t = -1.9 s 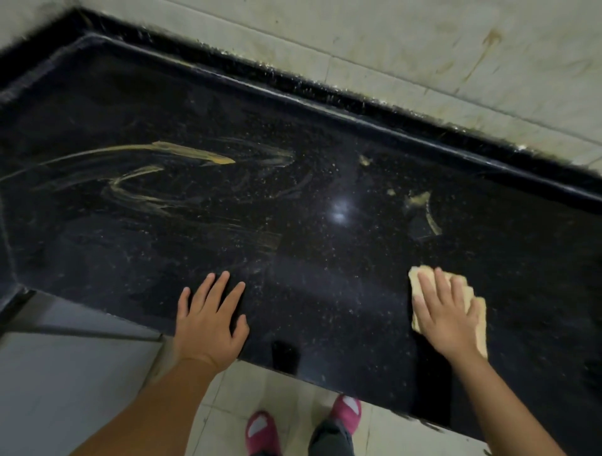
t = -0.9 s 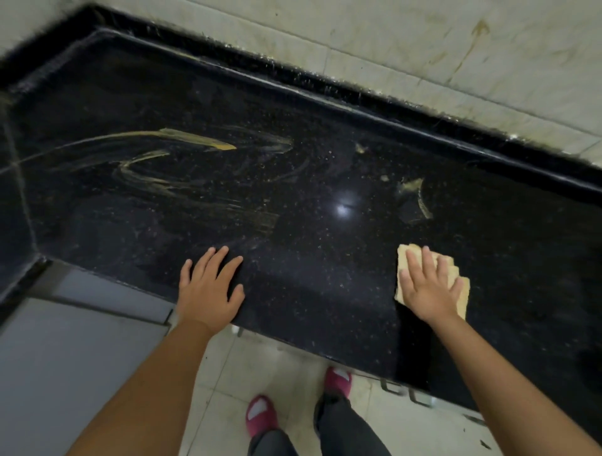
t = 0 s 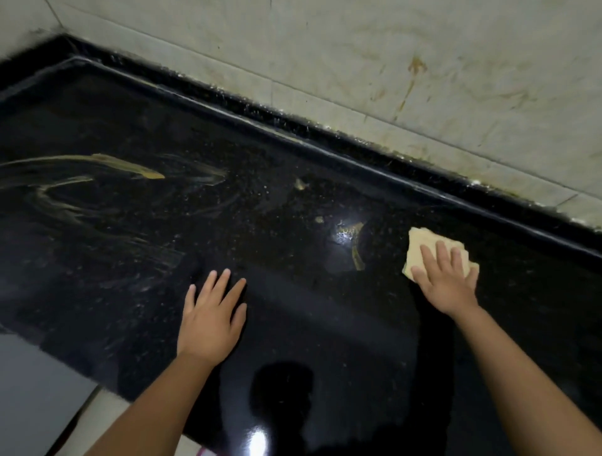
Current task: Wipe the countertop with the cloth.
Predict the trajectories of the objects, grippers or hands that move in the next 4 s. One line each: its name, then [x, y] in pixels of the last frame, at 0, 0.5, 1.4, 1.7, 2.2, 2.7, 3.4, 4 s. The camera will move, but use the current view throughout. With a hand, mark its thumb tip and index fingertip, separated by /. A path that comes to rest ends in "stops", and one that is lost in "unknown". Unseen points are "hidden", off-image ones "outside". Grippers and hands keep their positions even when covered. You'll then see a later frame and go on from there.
folded yellow cloth: [439, 260] [318, 292] [307, 322] [429, 285] [350, 186] [370, 249] [319, 175] [368, 251]
right hand: [414, 267]/[423, 246] [302, 300]/[299, 296] [295, 349]/[289, 321] [403, 286]/[407, 271] [324, 185]/[334, 170] [346, 256]/[348, 239] [297, 179]/[301, 166] [344, 261]/[344, 241]

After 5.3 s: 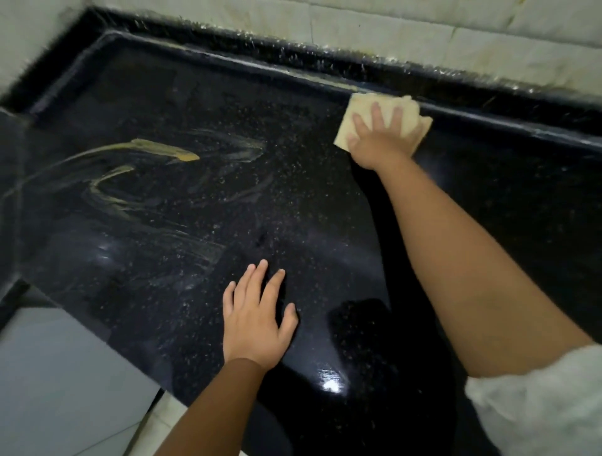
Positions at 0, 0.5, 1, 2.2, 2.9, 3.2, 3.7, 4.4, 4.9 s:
folded yellow cloth: [383, 126] [375, 270] [422, 155] [345, 206] [136, 319] [241, 361] [127, 316] [129, 234] [248, 188]
left hand: [289, 300]/[278, 277] [283, 305]/[269, 282] [288, 299]/[271, 269] [289, 293]/[277, 277] [53, 286]/[67, 271] [70, 271]/[81, 251] [69, 269]/[84, 252] [71, 272]/[89, 263] [71, 267]/[90, 256]
right hand: [349, 135]/[354, 112] [352, 299]/[342, 273] [388, 157]/[404, 135] [313, 224]/[311, 195] [103, 330]/[123, 320] [222, 355]/[241, 321] [99, 329]/[111, 309] [95, 244]/[117, 231] [224, 190]/[242, 168]

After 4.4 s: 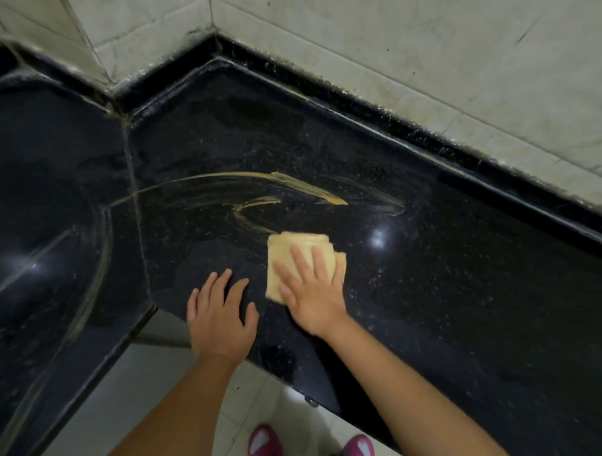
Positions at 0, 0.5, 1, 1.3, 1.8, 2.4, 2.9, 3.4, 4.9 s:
folded yellow cloth: [305, 269] [416, 240] [369, 337] [419, 254] [300, 283] [307, 216] [391, 335] [254, 327] [239, 213]
left hand: [250, 304]/[241, 294] [253, 300]/[246, 287] [246, 299]/[237, 285] [250, 305]/[241, 291] [249, 295]/[239, 279] [242, 297]/[241, 289] [181, 264]/[183, 260] [183, 267]/[186, 257] [182, 259]/[186, 254]
right hand: [280, 277]/[275, 263] [392, 238]/[399, 220] [350, 353]/[335, 329] [394, 256]/[399, 236] [282, 296]/[273, 289] [282, 225]/[283, 203] [366, 331]/[372, 308] [230, 335]/[233, 318] [215, 219]/[217, 202]

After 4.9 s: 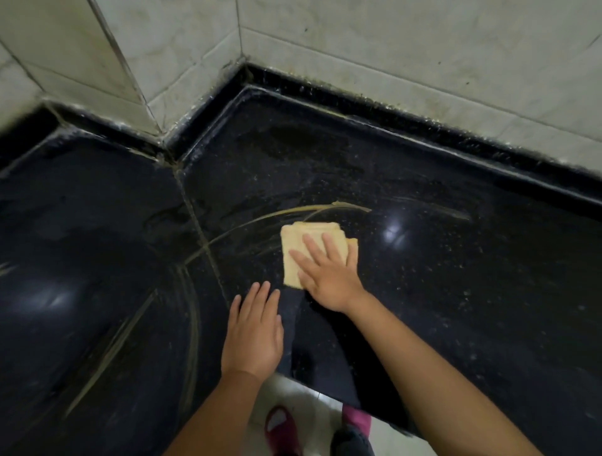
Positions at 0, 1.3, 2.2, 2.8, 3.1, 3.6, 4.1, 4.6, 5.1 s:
folded yellow cloth: [318, 257] [464, 293] [460, 250] [467, 194] [457, 248] [428, 166] [487, 199] [414, 240] [445, 197]
left hand: [274, 314]/[268, 305] [275, 315]/[270, 296] [362, 273]/[358, 255] [376, 255]/[353, 245] [378, 253]/[354, 241] [374, 253]/[356, 242] [373, 252]/[354, 243] [386, 245]/[360, 232] [388, 257]/[372, 247]
right hand: [297, 267]/[290, 247] [436, 296]/[442, 272] [435, 251]/[434, 235] [445, 197]/[447, 183] [442, 262]/[431, 253] [406, 169]/[410, 155] [471, 203]/[466, 189] [405, 258]/[388, 250] [426, 202]/[419, 186]

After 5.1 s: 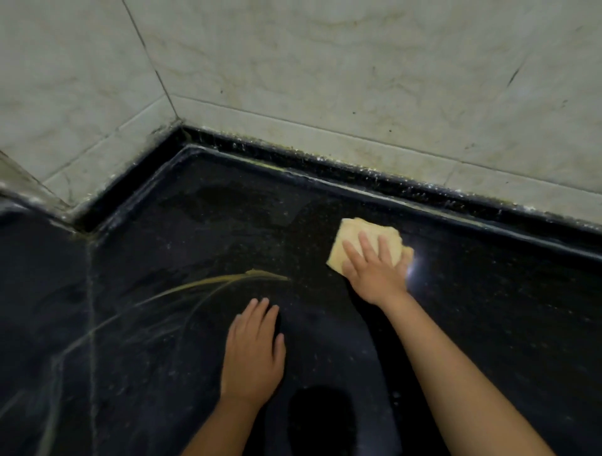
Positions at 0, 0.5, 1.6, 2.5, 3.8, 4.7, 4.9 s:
folded yellow cloth: [369, 251] [272, 369] [276, 273] [259, 315] outside [332, 269] [288, 200]
left hand: [278, 331]/[273, 314] [140, 312]/[133, 289] [126, 376]/[126, 362] [120, 370]/[117, 337] [121, 381]/[119, 354] [108, 261]/[106, 238] [131, 227]/[127, 207]
right hand: [344, 257]/[342, 237] [254, 392]/[256, 373] [247, 285]/[260, 260] [226, 324]/[241, 295] outside/[232, 448] [302, 268]/[321, 246] [259, 204]/[273, 187]

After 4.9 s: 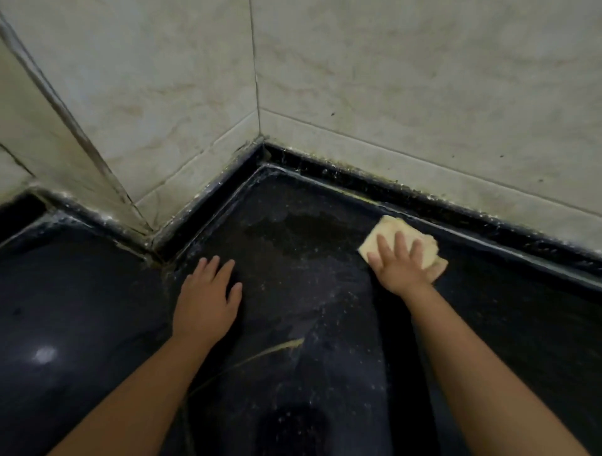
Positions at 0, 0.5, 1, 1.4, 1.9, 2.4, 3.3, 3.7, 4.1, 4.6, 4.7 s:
folded yellow cloth: [402, 250] [428, 267] [300, 269] [294, 193] [325, 273] [285, 353] [292, 389] [222, 256] [276, 329] [172, 414] outside
left hand: [237, 275]/[227, 249] [243, 277]/[232, 258] [241, 275]/[233, 255] [235, 270]/[229, 247] [228, 281]/[217, 264] [230, 264]/[219, 244] [117, 311]/[95, 280] [118, 310]/[99, 280] [119, 311]/[100, 281] [119, 314]/[100, 282] [114, 320]/[98, 287]
right hand: [368, 253]/[376, 233] [401, 271]/[404, 252] [272, 285]/[269, 263] [271, 204]/[274, 188] [321, 295]/[302, 265] [270, 390]/[257, 362] [272, 419]/[265, 382] [190, 273]/[198, 247] [248, 351]/[255, 312] outside/[146, 421] outside

